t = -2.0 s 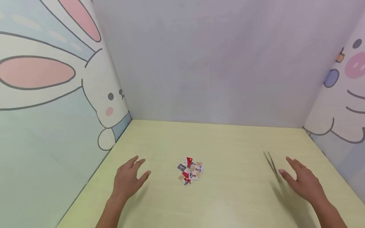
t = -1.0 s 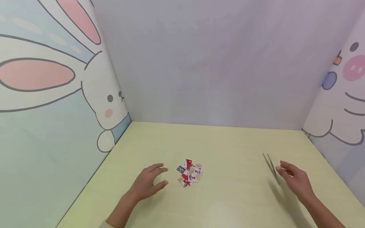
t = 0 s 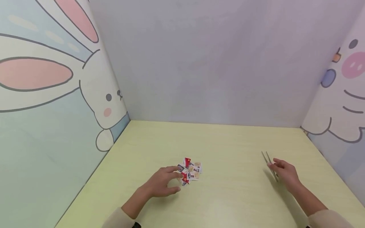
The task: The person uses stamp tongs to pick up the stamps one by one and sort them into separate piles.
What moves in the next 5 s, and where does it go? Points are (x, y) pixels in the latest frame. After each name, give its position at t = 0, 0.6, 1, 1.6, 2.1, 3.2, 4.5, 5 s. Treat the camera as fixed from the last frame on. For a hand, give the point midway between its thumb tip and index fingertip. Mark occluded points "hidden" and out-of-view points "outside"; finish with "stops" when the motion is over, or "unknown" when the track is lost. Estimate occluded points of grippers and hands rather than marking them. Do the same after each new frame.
metal stamp tongs: (270, 166) (269, 164) (268, 163) (267, 162) (268, 161) (258, 159) (234, 171) (227, 174)
left hand: (181, 186) (185, 191) (187, 192) (189, 193) stops
right hand: (275, 164) (272, 165) (273, 166) (273, 167) (275, 167) (264, 164) (238, 175) (230, 178)

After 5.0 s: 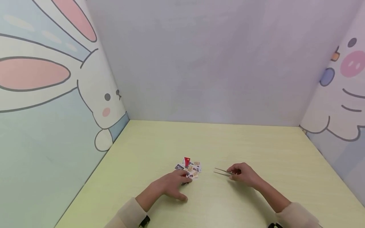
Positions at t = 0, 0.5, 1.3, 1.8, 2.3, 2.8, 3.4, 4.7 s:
metal stamp tongs: (226, 173) (220, 174) (210, 175) (208, 177) (208, 178) (216, 175) (219, 170) (210, 153)
white and beige stamp: (193, 175) (193, 175) (193, 175) (193, 175) (192, 175) (200, 170) (204, 164) (198, 147)
left hand: (190, 194) (190, 194) (190, 194) (190, 194) (190, 194) (188, 193) (186, 185) (187, 178)
right hand: (230, 177) (223, 179) (214, 179) (212, 181) (213, 182) (221, 179) (225, 174) (215, 157)

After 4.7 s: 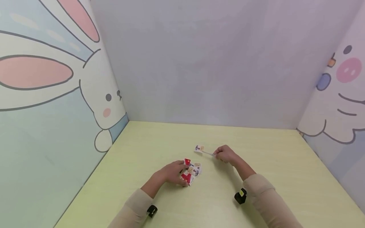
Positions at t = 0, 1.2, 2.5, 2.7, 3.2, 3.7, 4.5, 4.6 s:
metal stamp tongs: (211, 155) (203, 151) (201, 164) (200, 164) (200, 164) (198, 164) (207, 162) (209, 162)
red and white stamp: (187, 163) (187, 163) (187, 163) (187, 163) (187, 163) (187, 162) (194, 159) (196, 159)
right hand: (216, 158) (208, 154) (206, 167) (204, 167) (204, 167) (202, 167) (211, 166) (213, 166)

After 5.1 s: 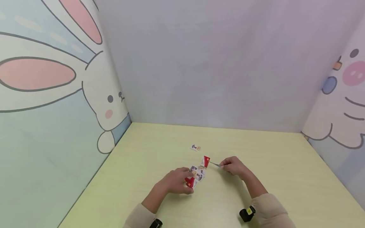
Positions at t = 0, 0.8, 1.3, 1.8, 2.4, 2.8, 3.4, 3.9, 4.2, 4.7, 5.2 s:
metal stamp tongs: (217, 165) (230, 162) (230, 157) (230, 156) (231, 156) (232, 159) (229, 169) (222, 173) (216, 173) (213, 174) (211, 174)
red and white stamp: (206, 161) (219, 157) (220, 151) stops
left hand: (194, 187) (199, 193) stops
right hand: (223, 169) (235, 167) (235, 161) (233, 160) (236, 161) (237, 163) (235, 173) (228, 176) (222, 175) (218, 176) (216, 176)

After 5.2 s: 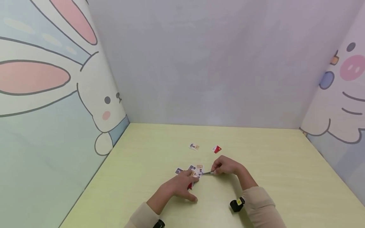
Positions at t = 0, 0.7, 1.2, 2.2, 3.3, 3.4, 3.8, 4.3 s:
metal stamp tongs: (209, 173) (215, 169) (217, 165) (211, 158) (207, 151) stops
white and beige stamp: (196, 174) (201, 170) (203, 165) (199, 155) (195, 147) stops
left hand: (198, 193) (199, 193) (197, 192) (186, 200) (184, 190) stops
right hand: (215, 174) (222, 172) (224, 168) (217, 162) (212, 155) stops

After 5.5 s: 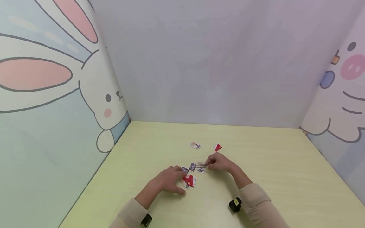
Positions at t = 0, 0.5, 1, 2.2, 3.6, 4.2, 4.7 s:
metal stamp tongs: (203, 166) (199, 168) (195, 169) (209, 166) (234, 163) (241, 159) (248, 157)
dark blue stamp: (185, 170) (185, 170) (185, 169) (197, 165) (223, 159) (230, 154) (238, 151)
left hand: (186, 187) (186, 187) (186, 187) (191, 186) (203, 186) stops
right hand: (207, 169) (203, 170) (199, 171) (212, 169) (239, 167) (246, 163) (253, 161)

